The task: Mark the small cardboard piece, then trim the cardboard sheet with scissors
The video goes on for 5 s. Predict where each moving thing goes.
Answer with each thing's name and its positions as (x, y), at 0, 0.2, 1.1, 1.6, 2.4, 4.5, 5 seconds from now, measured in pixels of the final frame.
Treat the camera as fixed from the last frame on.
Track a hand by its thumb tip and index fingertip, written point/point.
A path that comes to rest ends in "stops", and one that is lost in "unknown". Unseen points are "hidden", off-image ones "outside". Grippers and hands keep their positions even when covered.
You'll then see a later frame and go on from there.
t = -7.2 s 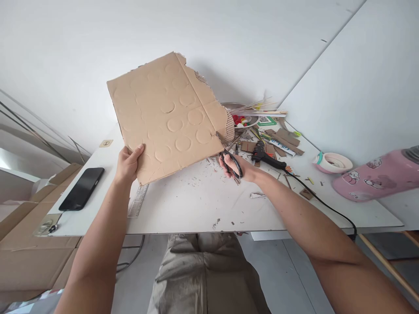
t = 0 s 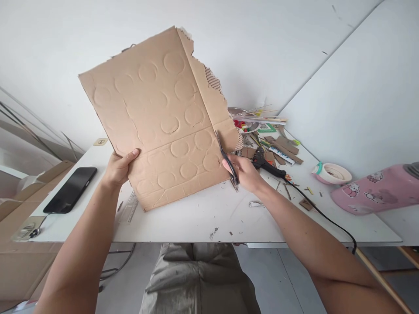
large brown cardboard sheet: (160, 120) (163, 124) (172, 139) (173, 140) (177, 145) stops
black-handled scissors: (227, 159) (226, 157) (237, 157) (232, 159) (232, 160) hidden hidden
left hand: (142, 148)/(135, 133) (143, 147)/(138, 134) (140, 149)/(142, 146) (148, 151)/(147, 144) (150, 154)/(148, 148) (158, 158)/(155, 146) (156, 158)/(155, 146)
right hand: (213, 158)/(229, 169) (215, 158)/(227, 168) (239, 156)/(232, 170) (225, 156)/(233, 167) (224, 153)/(232, 168) unknown

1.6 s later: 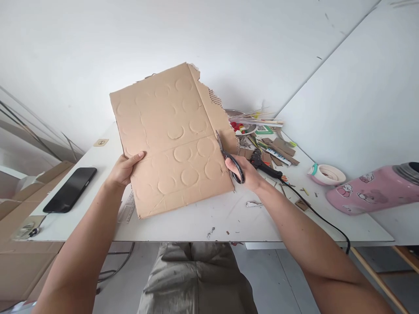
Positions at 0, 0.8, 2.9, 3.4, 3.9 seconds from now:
large brown cardboard sheet: (172, 140) (175, 146) (180, 146) (178, 146) (174, 144)
black-handled scissors: (229, 160) (229, 161) hidden hidden (229, 144)
left hand: (147, 151)/(146, 145) (149, 154)/(147, 149) (157, 158)/(154, 146) (155, 158)/(154, 146) (153, 157)/(153, 146)

